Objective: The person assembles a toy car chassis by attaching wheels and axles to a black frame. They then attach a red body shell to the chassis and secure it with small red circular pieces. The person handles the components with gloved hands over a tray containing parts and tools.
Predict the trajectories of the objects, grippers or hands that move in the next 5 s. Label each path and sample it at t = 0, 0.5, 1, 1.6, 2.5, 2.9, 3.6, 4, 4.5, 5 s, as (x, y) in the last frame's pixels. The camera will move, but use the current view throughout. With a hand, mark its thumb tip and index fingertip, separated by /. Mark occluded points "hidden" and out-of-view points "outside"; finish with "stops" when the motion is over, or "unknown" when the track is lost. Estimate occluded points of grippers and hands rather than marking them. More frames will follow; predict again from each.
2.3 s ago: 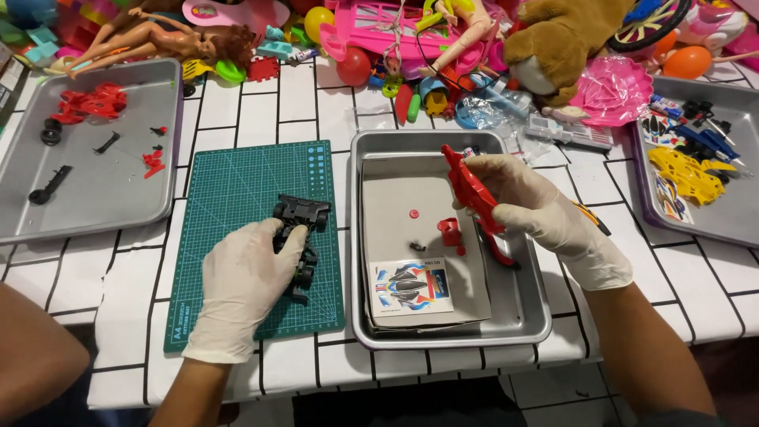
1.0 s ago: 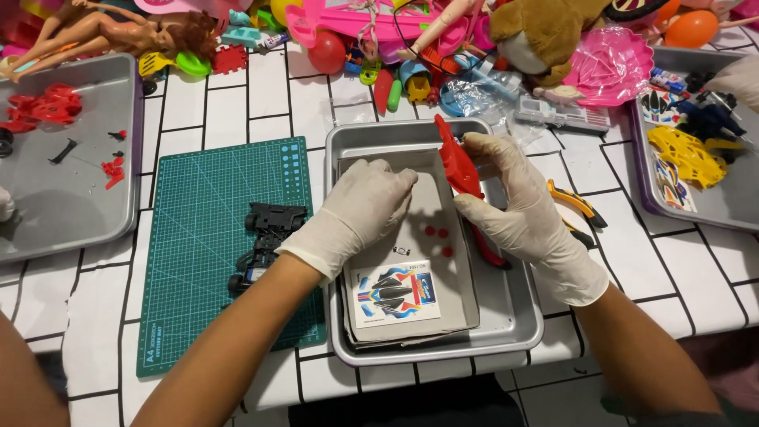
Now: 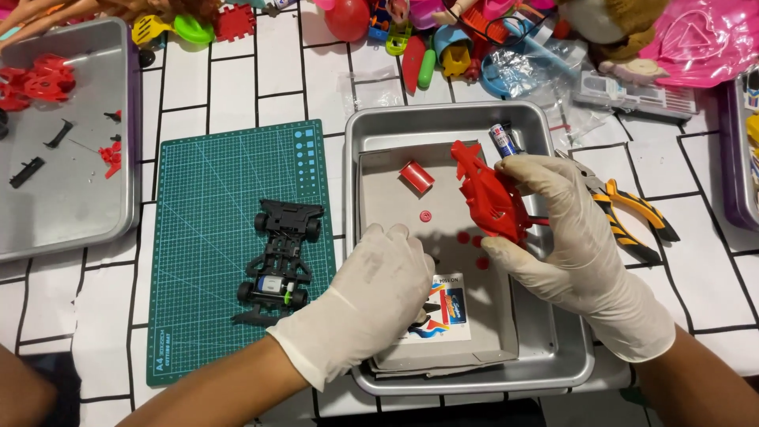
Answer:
black toy car chassis: (281, 261) (281, 261) (281, 261) (281, 261) (281, 261) (281, 261) (287, 254) (269, 253) (254, 263) (247, 172)
red car body shell: (490, 197) (490, 196) (499, 191) (507, 188) (462, 213) (462, 229) (434, 244) (429, 244) (430, 244) (340, 170)
small black clip: (429, 243) (430, 229) (427, 262) stops
left hand: (425, 318)/(404, 281) (410, 255)/(417, 268) (415, 222)/(419, 225) (410, 187)/(414, 196) (402, 192)/(400, 189) (419, 205)/(417, 194) (300, 263)/(242, 203) (278, 250)/(230, 200) (231, 232)/(239, 220) (219, 189)/(208, 159)
right hand: (486, 238)/(512, 164) (488, 238)/(514, 165) (496, 234)/(523, 160) (524, 226)/(523, 160) (487, 250)/(481, 196) (501, 242)/(485, 216) (459, 263)/(446, 232) (455, 266)/(445, 238) (458, 269)/(444, 235) (385, 220)/(375, 167)

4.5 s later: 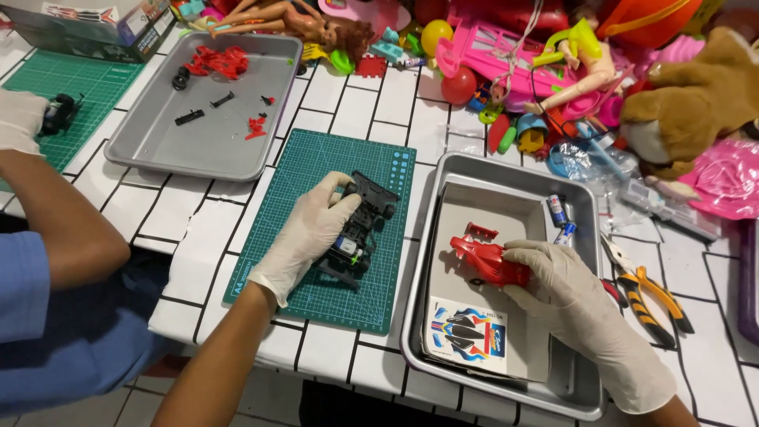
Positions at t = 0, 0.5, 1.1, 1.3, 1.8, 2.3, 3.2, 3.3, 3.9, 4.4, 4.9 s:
black toy car chassis: (358, 228) (404, 153) (402, 169) (397, 173) (399, 175) (397, 177) (406, 178) (409, 178) (411, 176) (389, 158) (387, 162)
red car body shell: (491, 261) (484, 163) (433, 172) (427, 176) (426, 181) (409, 181) (417, 175) (419, 175) (418, 176) (395, 157) (394, 158)
left hand: (357, 197)/(358, 193) (388, 157)/(382, 138) (417, 180)/(408, 140) (418, 181)/(411, 145) (429, 187)/(428, 171) (409, 180)/(398, 152) (427, 185)/(434, 170) (429, 185)/(435, 171) (433, 192)/(434, 172) (420, 172)/(402, 145) (417, 170)/(399, 145)
right hand: (507, 289)/(506, 254) (495, 208)/(517, 163) (450, 205)/(450, 168) (448, 209)/(446, 172) (435, 215)/(442, 178) (436, 244)/(431, 180) (440, 222)/(432, 179) (440, 224)/(434, 180) (452, 232)/(448, 181) (477, 283)/(479, 275) (483, 272)/(478, 267)

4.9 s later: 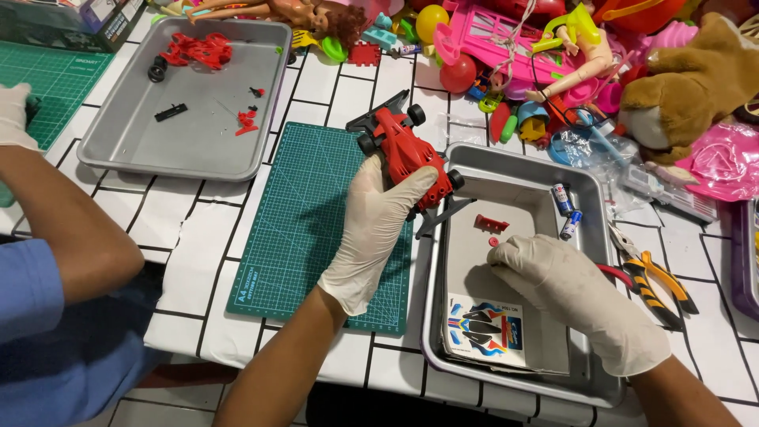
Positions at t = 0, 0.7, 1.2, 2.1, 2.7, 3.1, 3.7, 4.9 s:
black toy car chassis: (404, 160) (402, 175) (404, 173) (404, 175) (403, 171) (407, 175) (389, 167) (409, 178)
red car body shell: (409, 155) (408, 168) (412, 168) (410, 173) (410, 170) (414, 173) (392, 166) (415, 176)
red rear wing piece: (491, 224) (491, 224) (491, 224) (491, 224) (491, 224) hidden hidden (497, 199)
left hand: (437, 168)/(411, 140) (451, 176)/(413, 145) (459, 182)/(412, 145) (457, 186)/(411, 153) (455, 182)/(411, 151) (458, 186)/(415, 154) (424, 175)/(403, 159) (437, 182)/(433, 173)
right hand: (499, 269)/(493, 264) (458, 205)/(456, 213) (466, 195)/(465, 199) (463, 209)/(470, 192) (463, 209)/(474, 193) (461, 207)/(468, 192) (491, 195)/(512, 175) (491, 202)/(492, 166)

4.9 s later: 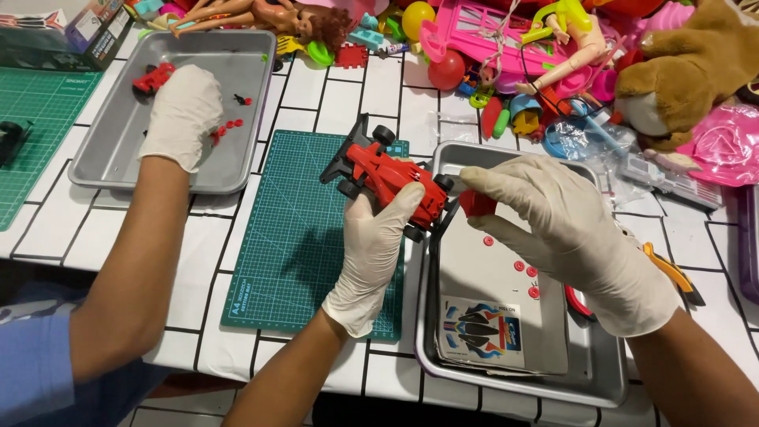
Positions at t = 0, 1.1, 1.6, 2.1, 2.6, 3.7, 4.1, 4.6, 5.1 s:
black toy car chassis: (389, 184) (400, 193) (398, 199) (403, 200) (407, 197) (407, 198) (401, 193) (397, 198) (416, 218)
red car body shell: (395, 181) (425, 195) (427, 203) (430, 204) (432, 203) (430, 203) (425, 199) (426, 200) (441, 214)
left hand: (418, 186)/(415, 177) (385, 209)/(444, 206) (454, 215)/(423, 173) (457, 217)/(428, 185) (457, 215)/(436, 195) (455, 212)/(434, 194) (457, 206)/(432, 190) (459, 209)/(415, 172) (461, 223)/(419, 185)
right hand: (473, 205)/(466, 170) (477, 211)/(474, 187) (475, 211)/(479, 189) (474, 213)/(479, 191) (470, 214)/(474, 195) (464, 216)/(471, 202) (464, 213)/(470, 197) (469, 213)/(470, 200) (453, 213)/(458, 219)

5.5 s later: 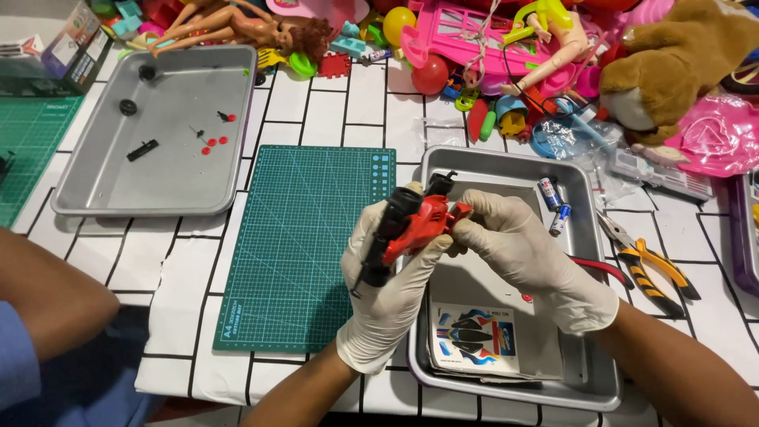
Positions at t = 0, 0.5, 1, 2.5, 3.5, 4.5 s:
black toy car chassis: (391, 228) (384, 224) (392, 238) (391, 232) (417, 261) (335, 190)
red car body shell: (420, 225) (411, 224) (421, 235) (420, 229) (440, 252) (349, 191)
red rear wing piece: (459, 213) (464, 214) (464, 219) (463, 210) (472, 219) (397, 221)
left hand: (454, 235)/(412, 199) (463, 238)/(416, 190) (455, 245)/(414, 194) (446, 240)/(387, 212) (465, 259)/(441, 228) (378, 190)/(366, 175)
right hand: (439, 225)/(446, 235) (443, 217)/(444, 221) (438, 220)/(445, 227) (451, 223)/(447, 223) (464, 220)/(455, 225) (466, 253)/(473, 243)

